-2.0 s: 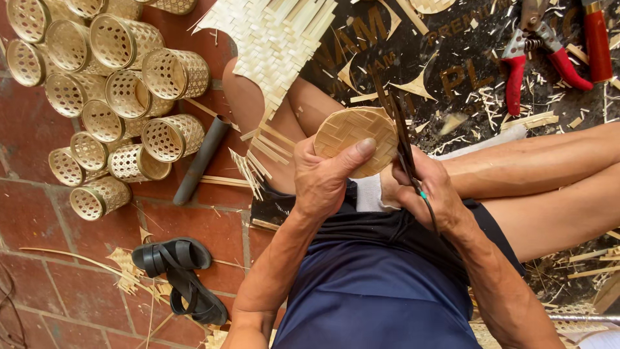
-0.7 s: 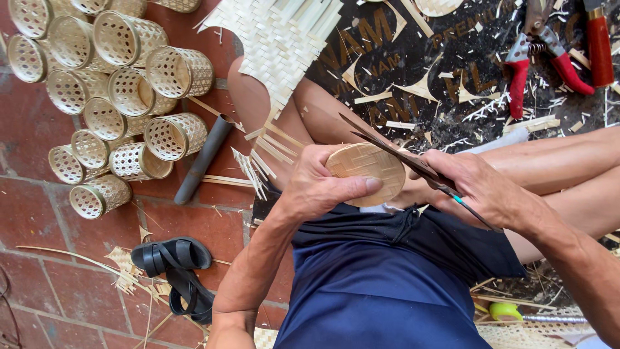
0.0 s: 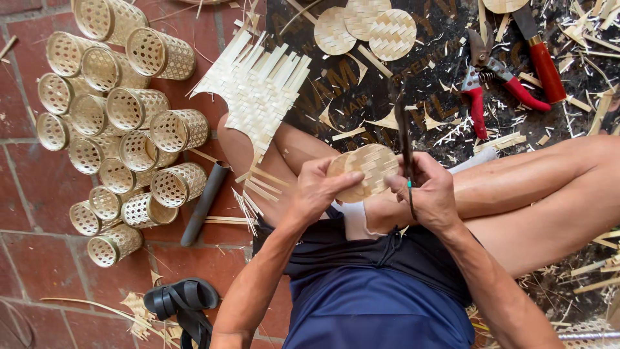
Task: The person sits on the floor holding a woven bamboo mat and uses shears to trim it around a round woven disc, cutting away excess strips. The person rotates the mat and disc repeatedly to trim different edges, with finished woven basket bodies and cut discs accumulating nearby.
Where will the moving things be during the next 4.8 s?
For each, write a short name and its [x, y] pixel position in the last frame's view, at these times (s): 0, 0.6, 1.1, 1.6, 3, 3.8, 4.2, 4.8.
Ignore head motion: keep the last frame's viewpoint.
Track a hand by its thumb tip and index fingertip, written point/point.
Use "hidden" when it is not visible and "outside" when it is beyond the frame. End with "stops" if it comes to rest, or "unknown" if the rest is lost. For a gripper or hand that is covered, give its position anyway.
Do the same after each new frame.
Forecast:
large black shears: [406, 150] [480, 116] [466, 103] [461, 99] [443, 86] [424, 95] [404, 98] [356, 154]
round woven bamboo template disc: [372, 170] [419, 129] [409, 128] [405, 131] [354, 138] [354, 147] [346, 146] [196, 90]
woven bamboo mat with fringe: [254, 92] [254, 92] [275, 96] [261, 72] [317, 95] [323, 99] [314, 107] [109, 104]
round woven bamboo disc: [347, 178] [352, 40] stops
left hand: [358, 173]/[361, 167] [217, 47]/[208, 41] [217, 70]/[247, 85] [256, 85]/[250, 102] [326, 166]/[349, 171] [336, 173]/[348, 152] [338, 150]/[347, 134] [186, 112]/[173, 82]
right hand: [389, 180]/[396, 162] [435, 144]/[442, 140] [425, 138]/[429, 131] [422, 140]/[428, 133] [386, 143]/[403, 127] [383, 156]/[393, 128] [376, 149]/[389, 123] [329, 193]/[319, 164]

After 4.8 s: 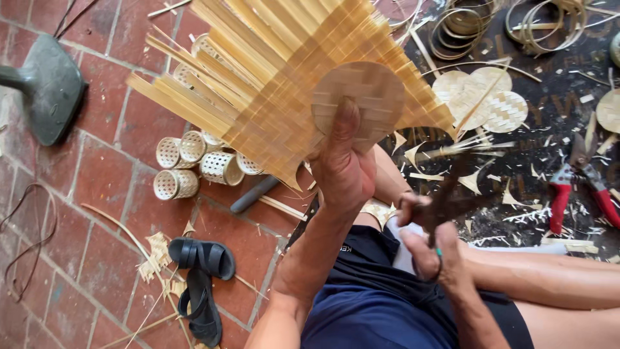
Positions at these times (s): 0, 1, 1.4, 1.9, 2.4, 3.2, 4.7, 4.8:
large black shears: [444, 206] [446, 205] [444, 202] [427, 215] [444, 195] [456, 193] [441, 223] [438, 222]
round woven bamboo template disc: [357, 103] [429, 157] [421, 156] [399, 137] [424, 144] [435, 146] [415, 183] [413, 184]
woven bamboo mat with fringe: [300, 87] [380, 129] [374, 134] [352, 116] [382, 123] [389, 123] [372, 145] [373, 145]
left hand: [344, 115]/[341, 90] [419, 161]/[406, 141] [413, 159]/[419, 147] [390, 141]/[389, 123] [418, 146]/[406, 129] [428, 149]/[419, 135] [410, 182]/[398, 160] [405, 185]/[385, 155]
right hand: [403, 229]/[403, 201] [414, 225]/[418, 210] [409, 217]/[416, 198] [404, 239]/[406, 206] [407, 218]/[412, 200] [418, 217]/[415, 208] [413, 251]/[409, 230] [411, 252]/[407, 231]

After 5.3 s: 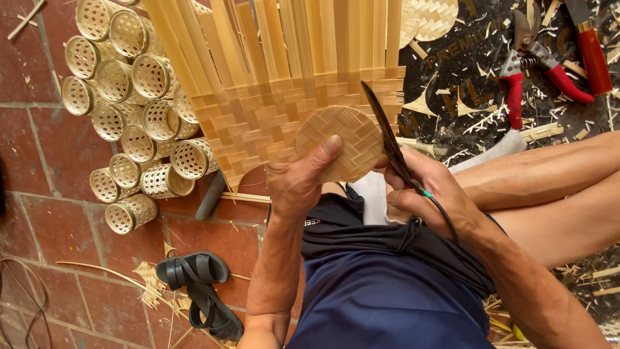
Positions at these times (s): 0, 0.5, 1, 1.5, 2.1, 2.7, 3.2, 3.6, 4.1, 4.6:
large black shears: [397, 160] [402, 162] [402, 173] [405, 177] [414, 180] [547, 180] [578, 94] [554, 132] [539, 125] [411, 169]
round woven bamboo template disc: [339, 143] [347, 155] [348, 168] [351, 178] [355, 185] [353, 120] [421, 107] [401, 101] [397, 86] [356, 71]
woven bamboo mat with fringe: [291, 97] [314, 99] [336, 99] [355, 99] [392, 104] [365, 29] [487, 14] [492, 17] [497, 13] [437, 8]
left hand: [332, 144]/[328, 121] [342, 152]/[337, 126] [344, 166]/[343, 127] [350, 176]/[361, 140] [357, 188]/[376, 145] [355, 118]/[341, 73] [404, 116]/[419, 100] [407, 103]/[405, 84] [410, 96]/[407, 83] [370, 79]/[358, 54]
right hand: [394, 200]/[378, 176] [404, 203]/[387, 183] [406, 211]/[390, 189] [409, 212]/[399, 193] [423, 216]/[411, 201] [475, 219]/[475, 186] [458, 124]/[474, 105] [430, 127]/[450, 115] [419, 119]/[444, 105] [397, 204]/[389, 179]

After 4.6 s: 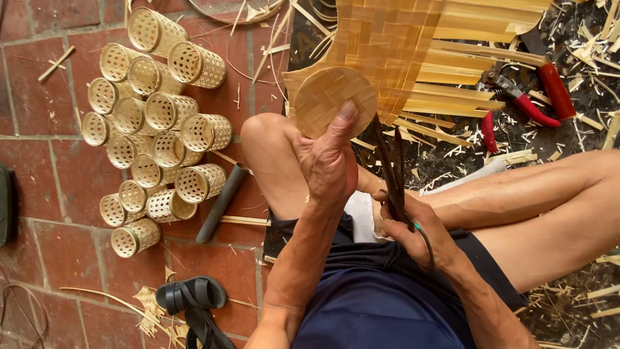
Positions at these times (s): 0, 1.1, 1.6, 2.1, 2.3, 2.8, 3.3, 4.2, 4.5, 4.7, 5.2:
large black shears: [395, 189] [405, 169] [408, 168] [400, 182] [392, 188] [408, 195] [408, 195] [413, 200] [406, 201] [402, 201] [410, 202]
round woven bamboo template disc: [335, 104] [358, 139] [361, 139] [358, 148] [350, 159] [368, 167] [367, 166] [365, 174] [358, 176] [354, 179] [363, 185]
woven bamboo mat with fringe: [397, 53] [437, 83] [447, 87] [445, 101] [434, 119] [464, 135] [455, 120] [469, 143] [464, 156] [459, 166] [463, 171]
left hand: [347, 110]/[336, 90] [371, 147]/[367, 135] [375, 147]/[371, 134] [372, 155]/[370, 143] [366, 164]/[362, 153] [381, 176]/[385, 163] [379, 175]/[377, 158] [376, 184]/[379, 167] [370, 187]/[377, 172] [366, 190]/[373, 172] [371, 197]/[379, 182]
right hand: [384, 222]/[375, 199] [382, 215]/[382, 185] [384, 208]/[380, 188] [381, 222]/[369, 199] [379, 231]/[364, 212] [389, 228]/[391, 214] [384, 230]/[386, 209] [388, 232]/[398, 226] [385, 231]/[394, 225] [392, 234]/[385, 218] [393, 236]/[399, 225]

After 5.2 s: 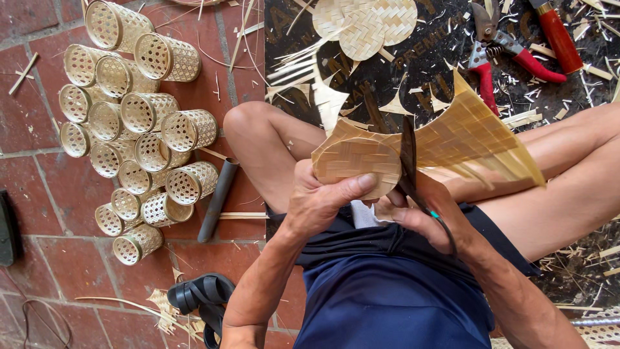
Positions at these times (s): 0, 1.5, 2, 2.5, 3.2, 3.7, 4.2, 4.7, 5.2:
large black shears: [410, 179] [415, 184] [407, 182] [398, 184] [414, 177] [383, 134] [421, 116] [388, 159] [395, 160]
round woven bamboo template disc: [357, 169] [354, 177] [347, 183] [343, 194] [330, 192] [346, 167] [333, 137] [331, 143] [337, 148]
woven bamboo mat with fringe: [465, 141] [441, 159] [435, 168] [415, 166] [407, 91] stops
round woven bamboo disc: hidden hidden hidden hidden [334, 188] [349, 162] [340, 134] [336, 141] [341, 146]
left hand: [368, 180]/[375, 163] [356, 193]/[369, 172] [346, 201]/[364, 177] [338, 210]/[349, 189] [325, 212]/[328, 201] [342, 179]/[344, 162] [337, 134]/[335, 120] [336, 140]/[336, 125] [343, 148]/[345, 130]
right hand: [395, 217]/[401, 205] [410, 213]/[401, 181] [413, 214]/[400, 192] [410, 215]/[397, 190] [434, 200]/[412, 166] [359, 171]/[370, 155] [368, 158]/[370, 146] [385, 194]/[374, 172] [392, 196]/[382, 176]

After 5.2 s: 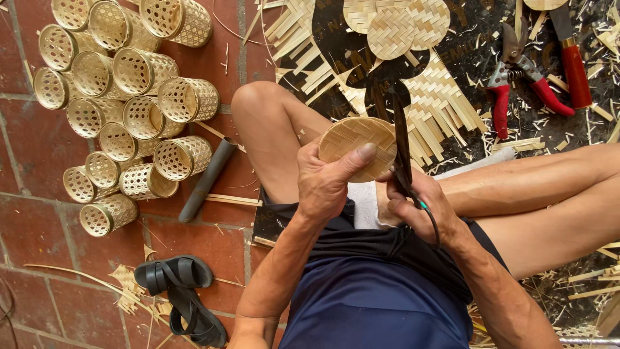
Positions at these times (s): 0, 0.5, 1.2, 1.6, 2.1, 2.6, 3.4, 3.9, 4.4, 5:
large black shears: [404, 170] [411, 177] [432, 184] [447, 140] [544, 129] [559, 121] [524, 97] [518, 51] [506, 45] hidden
round woven bamboo template disc: [357, 150] [360, 167] [358, 178] [380, 176] [455, 132] [473, 115] [490, 72] [481, 90] [463, 109] [409, 87]
woven bamboo mat with fringe: [431, 105] [431, 105] [431, 105] [431, 105] [431, 105] [421, 105] [19, 175] hidden hidden hidden
round woven bamboo disc: [358, 148] [361, 165] [358, 176] [371, 178] [392, 58] [387, 12] [387, 12] [387, 12] [387, 12] hidden
left hand: [366, 152]/[368, 134] [371, 172]/[375, 151] [368, 185]/[372, 162] [379, 172]/[388, 158] [392, 31]/[383, 31] [393, 121]/[391, 123] [29, 187]/[17, 171] [17, 144]/[8, 133] unknown
right hand: [395, 205]/[388, 184] [415, 209]/[403, 184] [446, 199]/[450, 192] [411, 181]/[413, 162] [475, 150]/[477, 140] [490, 129]/[495, 121] [499, 80]/[498, 75] [494, 73]/[486, 64] [475, 80]/[471, 73] [392, 120]/[391, 114]

